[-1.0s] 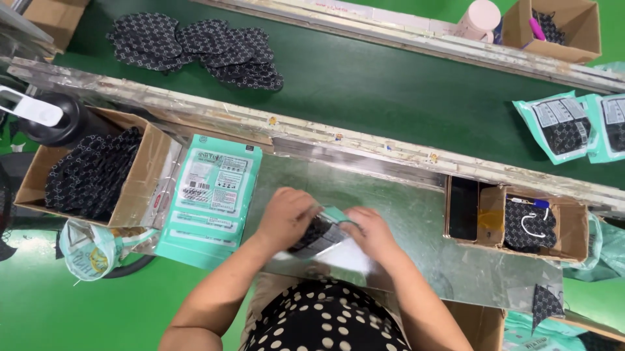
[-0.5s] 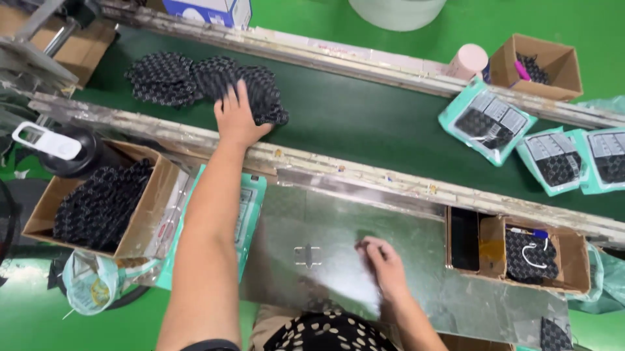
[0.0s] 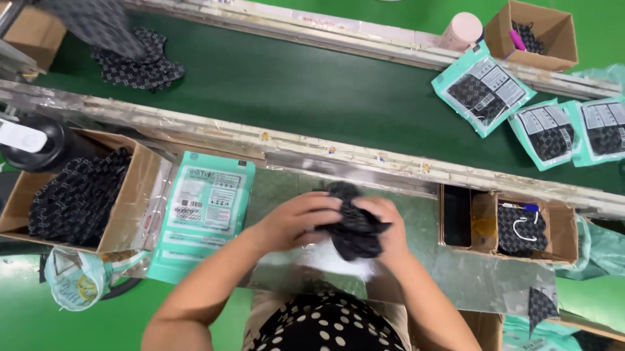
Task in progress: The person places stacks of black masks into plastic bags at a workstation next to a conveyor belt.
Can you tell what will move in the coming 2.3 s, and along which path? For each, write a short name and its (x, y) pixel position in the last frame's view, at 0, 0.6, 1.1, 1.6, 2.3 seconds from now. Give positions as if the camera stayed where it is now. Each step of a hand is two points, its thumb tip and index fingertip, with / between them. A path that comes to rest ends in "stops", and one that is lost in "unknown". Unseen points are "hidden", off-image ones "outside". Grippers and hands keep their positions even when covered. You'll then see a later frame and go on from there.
stack of black patterned masks: (352, 222) (337, 236) (341, 225) (336, 223) (332, 227)
teal plastic packaging bag: (207, 203) (207, 203) (207, 203) (197, 214) (296, 277)
left hand: (321, 239)/(335, 211) (311, 241)/(321, 219) (237, 182)/(239, 176) (230, 175)/(225, 172) (308, 215)/(304, 208)
right hand: (354, 229)/(361, 200) (325, 256)/(340, 218) (333, 237)/(329, 225) (335, 242)/(333, 227) (324, 244)/(323, 231)

